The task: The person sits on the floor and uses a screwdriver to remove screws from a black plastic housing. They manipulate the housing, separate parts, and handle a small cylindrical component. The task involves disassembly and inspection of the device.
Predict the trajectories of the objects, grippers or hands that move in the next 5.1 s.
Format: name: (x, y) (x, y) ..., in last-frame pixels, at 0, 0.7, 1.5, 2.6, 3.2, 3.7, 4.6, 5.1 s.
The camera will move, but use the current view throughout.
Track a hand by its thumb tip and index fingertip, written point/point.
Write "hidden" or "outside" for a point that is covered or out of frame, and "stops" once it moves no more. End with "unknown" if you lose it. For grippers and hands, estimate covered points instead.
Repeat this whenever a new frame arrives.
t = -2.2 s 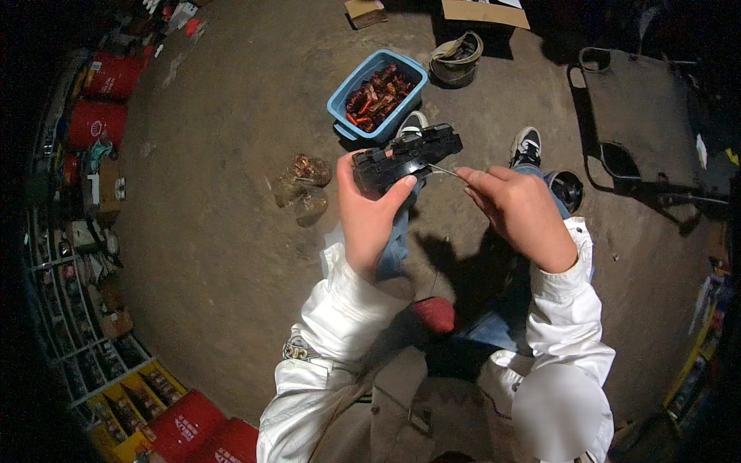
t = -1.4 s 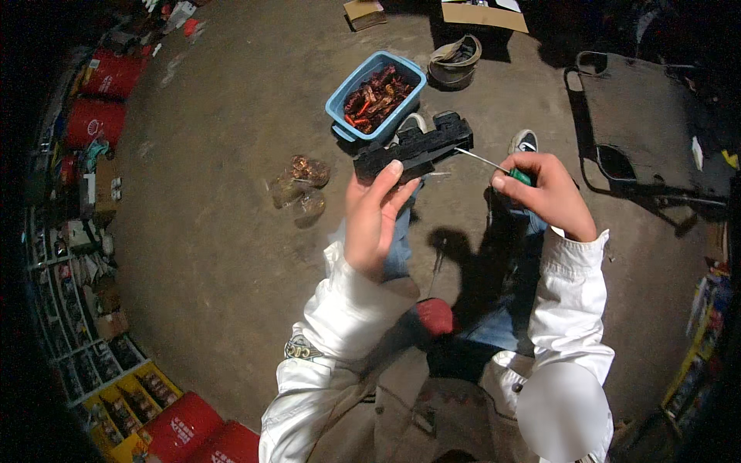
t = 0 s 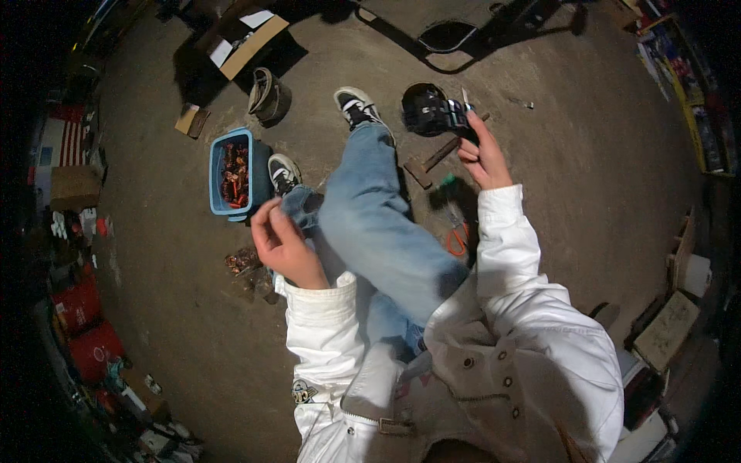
black window switch panel: (454, 119) (465, 135) (443, 126) stops
green-handled screwdriver: (469, 109) (455, 140) (446, 161) (428, 95) (453, 100) (459, 91) (404, 98) (326, 115)
round black car horn: (421, 106) (421, 106) (421, 106) hidden hidden (429, 88) (278, 160) (249, 166)
round metal can with white label: (424, 110) (424, 110) (424, 110) (411, 106) (415, 111) (395, 100) stops
left hand: (274, 208)/(273, 199) (315, 206)/(296, 196) (263, 226)/(281, 204) (157, 190)/(173, 139) (158, 264)/(155, 198) (208, 224)/(219, 199) (298, 198)/(232, 148) (260, 185)/(223, 159)
right hand: (471, 117)/(464, 119) (476, 146)/(478, 166) (437, 159)/(436, 161) (430, 106)/(431, 96) (445, 108)/(456, 106) (444, 89)/(452, 94) (332, 200)/(313, 179) (315, 132)/(307, 145)

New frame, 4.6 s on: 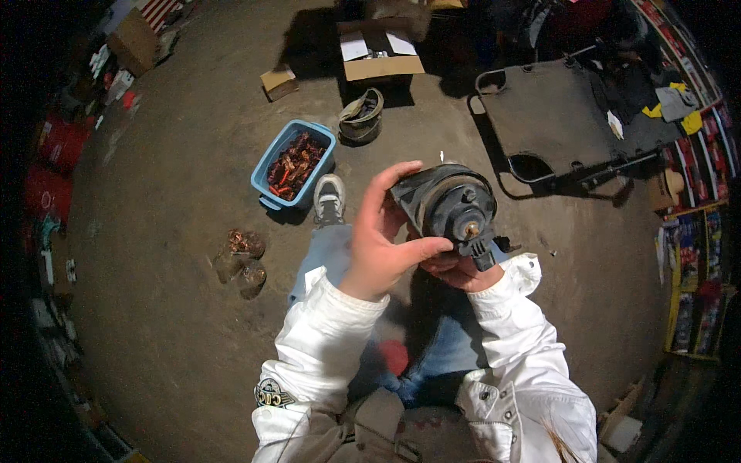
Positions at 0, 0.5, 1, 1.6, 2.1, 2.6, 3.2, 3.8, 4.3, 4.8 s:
green-handled screwdriver: (506, 204) (488, 185) (489, 187) (483, 189) (486, 186) (508, 202) (512, 198) (528, 208) (543, 204) (552, 200)
round black car horn: (449, 205) (412, 187) (414, 185) (413, 187) (423, 188) (423, 191) (411, 190) (440, 214) (439, 215) (524, 182)
left hand: (449, 247)/(412, 161) (413, 210)/(374, 157) (406, 201)/(376, 164) (371, 183)/(376, 170) (405, 219)/(382, 154) (389, 222)/(386, 160) (368, 201)/(378, 178) (410, 205)/(428, 208) (402, 205)/(428, 213) (383, 189)/(398, 186)
right hand: (430, 258)/(421, 231) (465, 199)/(444, 203) (459, 204)/(444, 198) (459, 196)/(447, 192) (465, 198)/(453, 187) (454, 215)/(458, 201) (439, 216)/(440, 193) (451, 205)/(471, 207) (444, 206)/(465, 197) (543, 186)/(542, 196)

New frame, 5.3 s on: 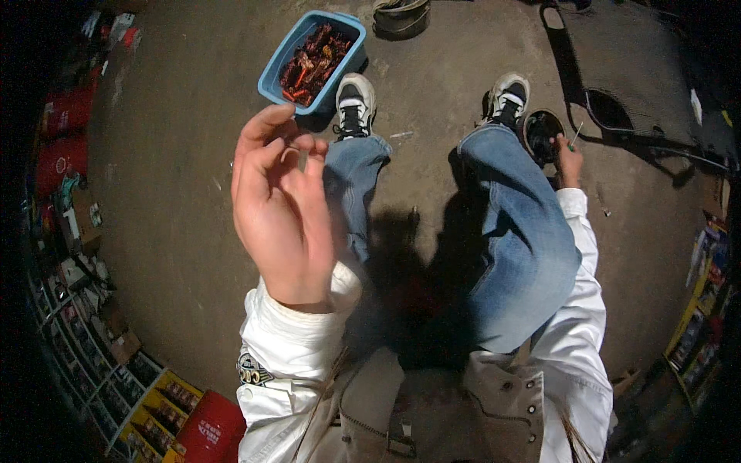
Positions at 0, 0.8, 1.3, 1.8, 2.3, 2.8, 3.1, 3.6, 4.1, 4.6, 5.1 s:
green-handled screwdriver: (573, 142) (425, 196) (455, 145) (456, 143) (456, 143) (456, 143) (456, 143) (456, 143) hidden hidden hidden
cylindrical ignition coil: hidden hidden hidden hidden hidden hidden hidden outside (414, 121) (434, 256) (509, 255)
slim metal pliers: (413, 223) (418, 212) (454, 154) (465, 181) stops
left hand: (271, 145)/(277, 118) (218, 161)/(232, 149) (219, 184)/(233, 191) (281, 188)/(281, 207) (294, 210)/(291, 223) (306, 204)/(315, 209) (295, 210)/(304, 219) (317, 214)/(329, 219) (354, 167)/(347, 119) (434, 277)/(416, 253) (440, 284)/(399, 197)
right hand: (558, 132)/(554, 137) (413, 205)/(433, 201) (453, 164)/(471, 156) (414, 6)/outside outside (423, 6)/(429, 0) (421, 3)/(426, 4) outside (422, 169)/(419, 147) (473, 277)/(495, 225) (569, 226)/(536, 184)

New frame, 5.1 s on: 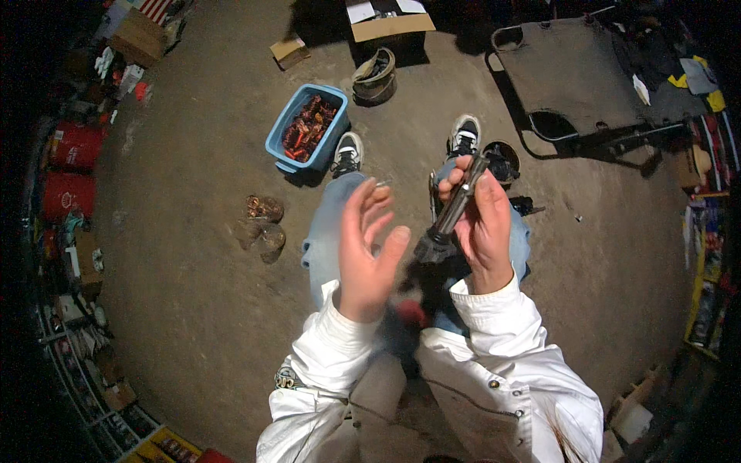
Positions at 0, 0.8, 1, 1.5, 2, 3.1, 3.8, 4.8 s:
green-handled screwdriver: hidden hidden hidden hidden (447, 193) (478, 171) (434, 201) (307, 329)
cylindrical ignition coil: (454, 211) (431, 194) (430, 193) (356, 162) (318, 155) (418, 196) (424, 187) (267, 346)
left hand: (406, 229)/(373, 183) (427, 236)/(413, 207) (427, 234)/(415, 207) (336, 178)/(356, 186) (297, 176)/(322, 179) (361, 178)/(362, 186) (271, 175)/(336, 145) (267, 336)/(287, 342)
right hand: (488, 177)/(459, 159) (449, 187)/(434, 172) (442, 187)/(438, 173) (494, 172)/(492, 165) (447, 199)/(456, 203) (480, 175)/(474, 174) (424, 204)/(421, 219) (465, 289)/(366, 330)

